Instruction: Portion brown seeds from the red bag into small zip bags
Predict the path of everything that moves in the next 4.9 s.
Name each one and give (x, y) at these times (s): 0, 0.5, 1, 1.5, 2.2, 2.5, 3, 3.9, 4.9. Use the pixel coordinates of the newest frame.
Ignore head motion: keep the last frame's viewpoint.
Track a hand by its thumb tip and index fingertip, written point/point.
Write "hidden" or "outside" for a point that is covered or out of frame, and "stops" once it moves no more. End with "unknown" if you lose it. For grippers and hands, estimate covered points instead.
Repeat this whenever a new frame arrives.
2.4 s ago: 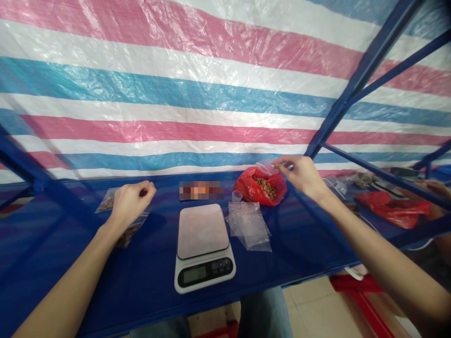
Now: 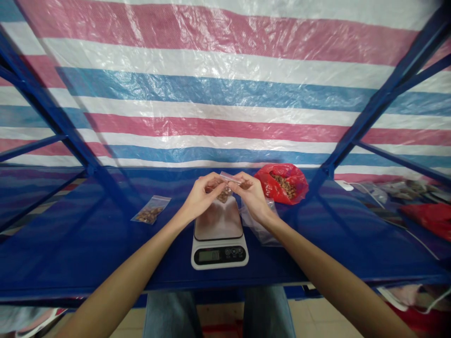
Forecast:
small clear zip bag: (225, 189) (220, 195) (218, 191) (228, 190) (226, 191) (226, 192) (225, 193) (228, 187) (291, 147)
left hand: (228, 185)/(229, 185) (234, 196)/(232, 194) (223, 187)/(218, 175) (222, 187)/(219, 191) (228, 194)/(231, 199) (234, 199)/(233, 198) (226, 192)/(226, 202) (218, 196)/(213, 206) (196, 173)/(195, 188)
right hand: (229, 183)/(232, 185) (231, 186)/(234, 187) (231, 187)/(231, 189) (229, 191)/(230, 190) (227, 193)/(230, 192) (227, 192)/(230, 193) (226, 193)/(227, 195) (237, 195)/(242, 193) (296, 153)/(295, 158)

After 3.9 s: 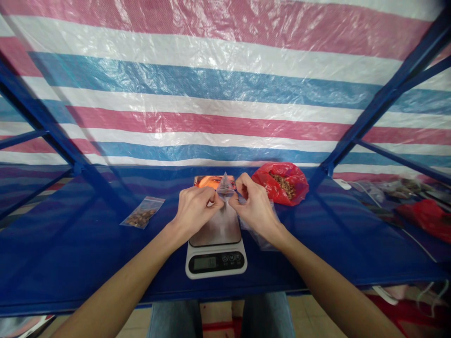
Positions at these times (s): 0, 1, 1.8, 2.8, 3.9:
small clear zip bag: (225, 190) (293, 147) (287, 169) (288, 169) (279, 193)
left hand: (214, 198)/(210, 209) (191, 174)/(190, 189) (192, 181)/(188, 192) (189, 180)/(186, 191) (188, 180)/(184, 191)
right hand: (235, 197)/(240, 195) (299, 153)/(296, 157) (288, 164)/(290, 164) (294, 163)/(290, 166) (287, 207)/(270, 186)

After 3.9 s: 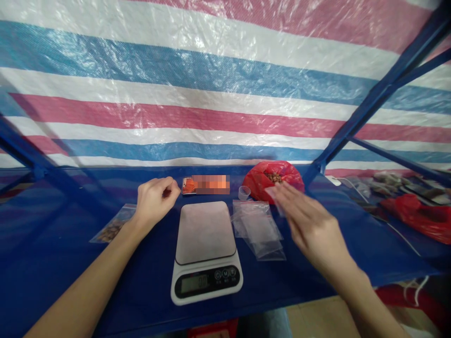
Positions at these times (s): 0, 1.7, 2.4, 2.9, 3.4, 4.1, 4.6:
small clear zip bag: (277, 197) hidden (257, 220) (257, 220) (257, 220) hidden hidden
small clear zip bag: (114, 226) hidden (207, 158) (206, 158) (204, 156) (202, 161) (205, 160)
left hand: (174, 184)/(170, 197) (188, 192)/(185, 202) (219, 149)/(204, 165) (216, 154)/(213, 160) (211, 153)/(207, 158) (210, 163)/(205, 166) (207, 159)/(205, 163)

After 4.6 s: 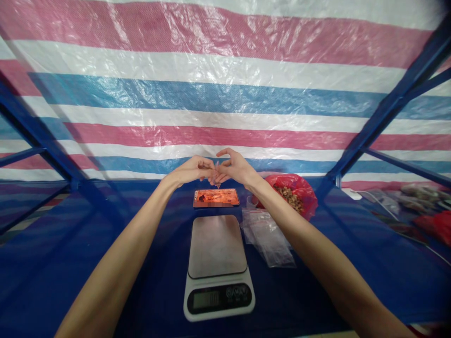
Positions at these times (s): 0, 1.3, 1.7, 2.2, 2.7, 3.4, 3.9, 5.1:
small clear zip bag: (216, 175) (222, 171) (224, 172) (220, 173) (208, 170) (207, 164) (253, 169) (307, 181)
left hand: (218, 174)/(216, 177) (219, 171)/(215, 178) (221, 170)/(214, 177) (218, 170)/(214, 180) (212, 167)/(203, 178) (201, 152)/(181, 167) (222, 150)/(198, 168) (172, 191)/(167, 202)
right hand: (212, 168)/(217, 158) (225, 168)/(225, 160) (228, 167)/(226, 158) (226, 172)/(228, 162) (223, 167)/(225, 157) (217, 173)/(212, 171) (260, 180)/(257, 178) (321, 182)/(319, 178)

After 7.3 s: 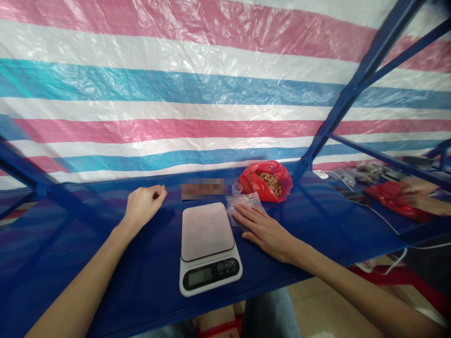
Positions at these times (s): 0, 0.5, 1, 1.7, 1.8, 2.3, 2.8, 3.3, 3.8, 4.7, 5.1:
small clear zip bag: (247, 207) (253, 219) stops
red plastic bag of brown seeds: (266, 180) (266, 180) (263, 191) (267, 186) (267, 187) stops
left hand: (164, 189)/(159, 202) (169, 191)/(161, 203) (172, 191)/(161, 204) (171, 191)/(161, 204) (171, 191)/(161, 204) (172, 192)/(161, 204) (172, 192)/(160, 203) (177, 192)/(165, 204) (180, 194)/(167, 206) stops
right hand: (243, 231)/(231, 214) (272, 160)/(265, 156) (269, 166)/(262, 167) (280, 173)/(273, 173) (279, 169)/(274, 169) (281, 165)/(279, 163) (271, 176)/(270, 174) (272, 166)/(269, 170) (265, 172)/(259, 172) (274, 177)/(261, 173) (274, 178)/(260, 174)

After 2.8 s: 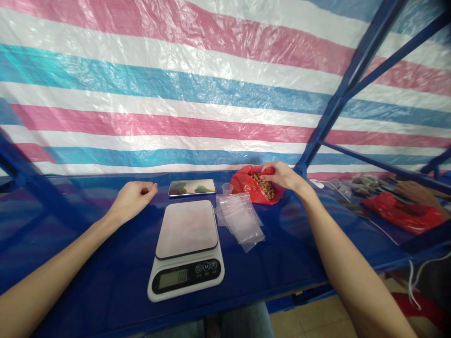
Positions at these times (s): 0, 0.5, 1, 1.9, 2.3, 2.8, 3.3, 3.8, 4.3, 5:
left hand: (158, 186)/(143, 197) (162, 185)/(148, 197) (165, 187)/(150, 199) (166, 190)/(152, 201) stops
right hand: (263, 178)/(262, 176) (264, 168)/(262, 172) (257, 173)/(251, 173) (266, 178)/(253, 174) (265, 178)/(252, 174) (267, 179)/(255, 180) (265, 181)/(254, 180) (266, 179)/(256, 179) (266, 183)/(256, 182) (260, 188)/(257, 185)

